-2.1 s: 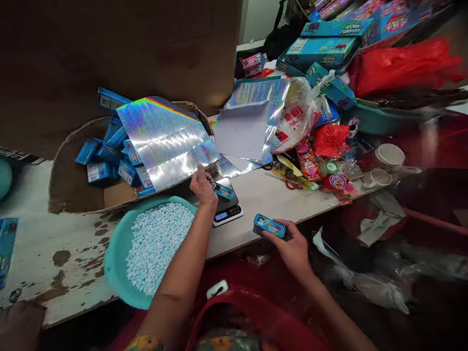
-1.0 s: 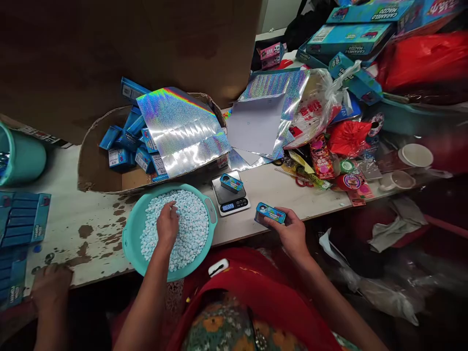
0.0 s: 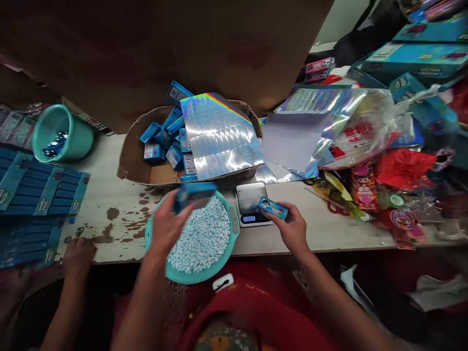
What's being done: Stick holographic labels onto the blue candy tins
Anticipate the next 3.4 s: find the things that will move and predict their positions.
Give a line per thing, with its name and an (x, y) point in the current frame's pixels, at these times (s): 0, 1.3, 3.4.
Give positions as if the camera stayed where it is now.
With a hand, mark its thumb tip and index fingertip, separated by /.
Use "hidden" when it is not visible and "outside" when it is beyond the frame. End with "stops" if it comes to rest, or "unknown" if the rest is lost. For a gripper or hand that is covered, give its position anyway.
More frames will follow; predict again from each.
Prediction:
blue candy tin: (196, 194) (99, 235) hidden
blue candy tin: (273, 209) (132, 200) (132, 200)
left hand: (194, 205)/(184, 191) (207, 220)/(208, 213) (155, 232)/(144, 222)
right hand: (269, 213)/(277, 205) (271, 211)/(277, 202) (259, 226)/(263, 220)

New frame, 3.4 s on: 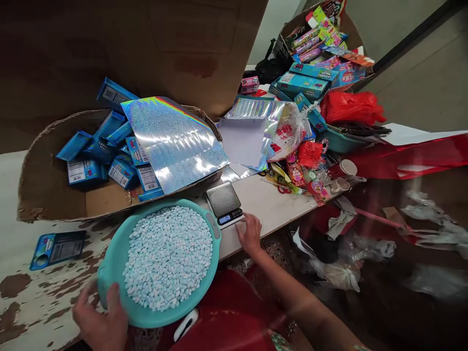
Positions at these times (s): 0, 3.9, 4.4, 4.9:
teal basket of white candies: (164, 259) hidden (204, 204) hidden
left hand: (118, 279)/(94, 274) (97, 253)/(109, 247) outside outside

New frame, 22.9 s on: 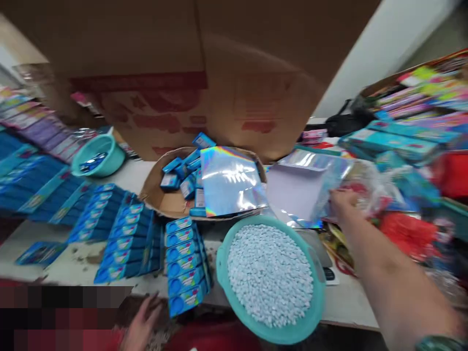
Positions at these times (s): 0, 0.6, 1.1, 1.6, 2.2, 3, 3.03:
holographic label sheet: hidden hidden (126, 175) (69, 297) (91, 279) (142, 236) (140, 238)
short stack of blue tin trays: (186, 265) (181, 276) (172, 290) stops

